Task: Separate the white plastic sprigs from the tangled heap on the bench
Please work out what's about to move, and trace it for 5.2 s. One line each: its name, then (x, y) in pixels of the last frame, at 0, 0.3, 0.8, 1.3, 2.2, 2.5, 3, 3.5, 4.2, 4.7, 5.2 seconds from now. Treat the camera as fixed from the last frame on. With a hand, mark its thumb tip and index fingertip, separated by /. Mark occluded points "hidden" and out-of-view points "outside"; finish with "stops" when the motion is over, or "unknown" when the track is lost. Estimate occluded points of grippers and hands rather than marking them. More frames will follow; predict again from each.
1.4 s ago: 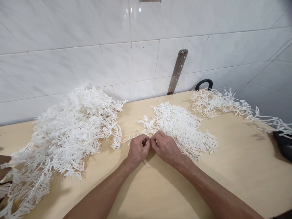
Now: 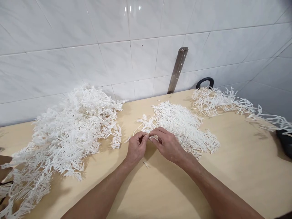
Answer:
white plastic sprig cluster: (149, 134) (149, 135) (150, 128) (150, 129) (150, 130) (150, 130) (150, 131) (150, 131) (150, 131) (150, 132) (152, 134)
right hand: (153, 138)/(149, 137) (153, 137)/(152, 140) (153, 133)/(153, 136) (152, 134)/(152, 136) (153, 133)/(152, 134) (153, 133)/(152, 135) (155, 134)/(154, 137) (153, 136)/(153, 138) (154, 137)/(153, 138) (154, 137)/(153, 138) (157, 138)/(156, 141)

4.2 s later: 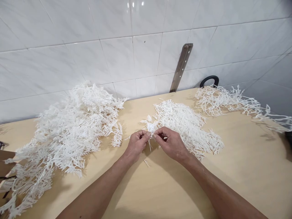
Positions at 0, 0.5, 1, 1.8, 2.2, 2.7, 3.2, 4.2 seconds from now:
right hand: (155, 135)/(154, 137) (155, 136)/(154, 137) (159, 138)/(158, 140) (173, 124)/(171, 125) (156, 136)/(152, 134) (157, 136)/(153, 136) (156, 135)/(154, 138) (156, 136)/(152, 133)

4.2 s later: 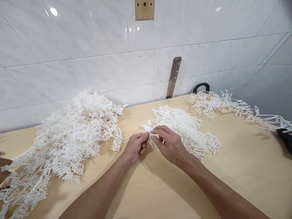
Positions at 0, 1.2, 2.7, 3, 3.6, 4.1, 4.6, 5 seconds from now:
left hand: (150, 132)/(147, 141) (148, 131)/(143, 140) (151, 135)/(148, 140) (153, 137)/(150, 141) (152, 135)/(150, 139) (151, 138)/(149, 140) (153, 136)/(148, 135) (148, 136)/(150, 134)
right hand: (155, 137)/(151, 134) (167, 131)/(167, 131) (169, 127)/(170, 129) (168, 125)/(169, 130) (154, 138)/(156, 143) (154, 141)/(153, 143) (153, 137)/(155, 140) (155, 139)/(153, 141)

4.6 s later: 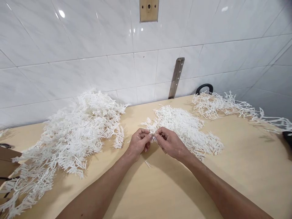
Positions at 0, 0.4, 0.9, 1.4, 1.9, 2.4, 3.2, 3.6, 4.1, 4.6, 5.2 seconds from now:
left hand: (155, 134)/(150, 134) (150, 134)/(152, 132) (154, 139)/(152, 142) (150, 130)/(145, 138) (154, 132)/(148, 141) (153, 132)/(149, 139) (154, 132)/(150, 140) (155, 134)/(150, 141) (153, 135)/(149, 140) (151, 131)/(146, 138) (153, 132)/(150, 139)
right hand: (154, 135)/(156, 139) (156, 137)/(154, 139) (160, 133)/(156, 134) (161, 130)/(160, 134) (159, 131)/(159, 134) (157, 128)/(159, 133) (155, 133)/(154, 135) (157, 133)/(155, 136) (157, 133)/(157, 137) (180, 123)/(180, 122) (155, 133)/(153, 136)

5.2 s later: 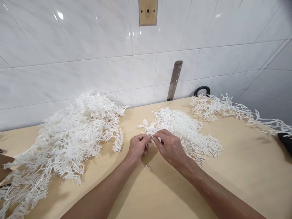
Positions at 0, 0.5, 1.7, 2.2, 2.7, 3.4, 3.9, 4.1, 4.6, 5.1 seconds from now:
left hand: (153, 135)/(150, 142) (154, 137)/(151, 143) (154, 135)/(154, 142) (154, 137)/(154, 142) (151, 136)/(151, 144) (148, 132)/(145, 140) (152, 133)/(146, 142) (155, 134)/(151, 143) (158, 139)/(152, 145) (155, 136)/(150, 142)
right hand: (155, 136)/(153, 139) (156, 137)/(155, 141) (157, 138)/(155, 139) (157, 138)/(156, 141) (155, 140)/(155, 145) (160, 135)/(160, 137) (174, 125)/(175, 126) (158, 138)/(159, 144) (158, 139)/(157, 144) (158, 140)/(154, 142)

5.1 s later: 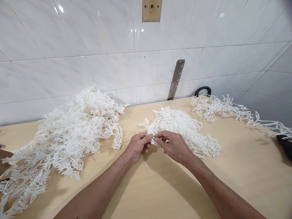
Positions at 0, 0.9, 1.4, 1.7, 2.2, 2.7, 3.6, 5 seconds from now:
white plastic sprig cluster: (153, 137) (151, 135) (148, 131) (149, 133) (151, 134) (151, 133) (150, 134) (148, 131)
left hand: (155, 134)/(150, 141) (152, 139)/(148, 145) (150, 134)/(146, 141) (153, 135)/(149, 143) (153, 135)/(149, 142) (153, 137)/(147, 143) (152, 135)/(146, 142) (150, 139)/(146, 146)
right hand: (157, 138)/(154, 140) (157, 143)/(158, 147) (171, 128)/(172, 131) (170, 128)/(168, 128) (154, 140)/(154, 146) (155, 143)/(155, 147) (152, 141)/(151, 145) (161, 138)/(159, 141)

